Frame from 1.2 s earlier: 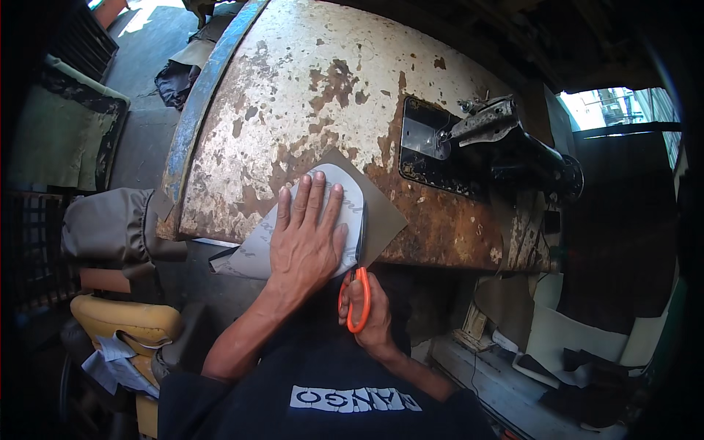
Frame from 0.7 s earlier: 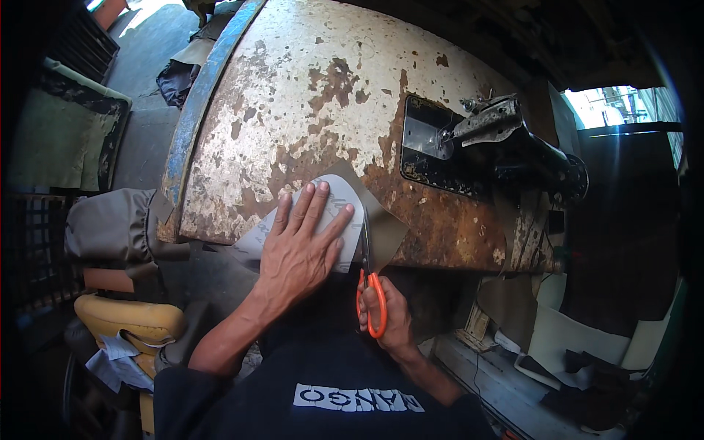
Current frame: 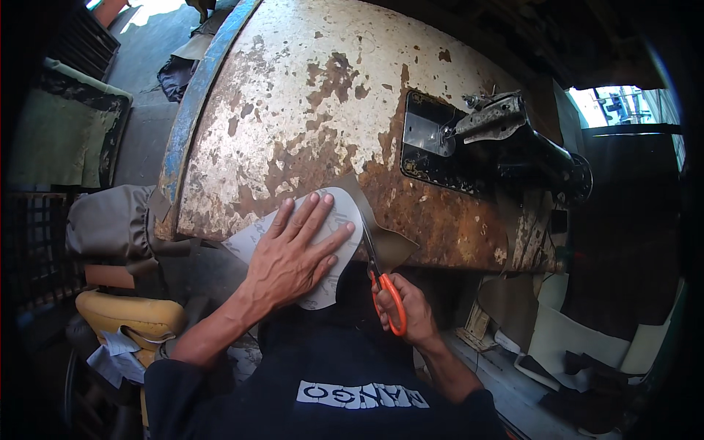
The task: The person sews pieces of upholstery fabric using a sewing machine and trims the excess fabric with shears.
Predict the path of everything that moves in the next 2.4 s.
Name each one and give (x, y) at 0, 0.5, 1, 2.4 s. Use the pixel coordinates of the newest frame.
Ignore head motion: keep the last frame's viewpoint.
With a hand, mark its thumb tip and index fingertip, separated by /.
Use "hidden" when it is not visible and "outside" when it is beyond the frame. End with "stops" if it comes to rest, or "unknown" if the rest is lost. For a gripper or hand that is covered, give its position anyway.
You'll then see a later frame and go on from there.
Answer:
orange-handled shears: (380, 280) (385, 276) (399, 258) (406, 217)
left hand: (331, 257)/(350, 225) (332, 265)/(352, 232) (334, 268)/(353, 235) (336, 274)/(355, 242)
right hand: (376, 292)/(374, 293) (378, 287)/(380, 286) (394, 276)/(398, 271) (416, 242)/(430, 217)

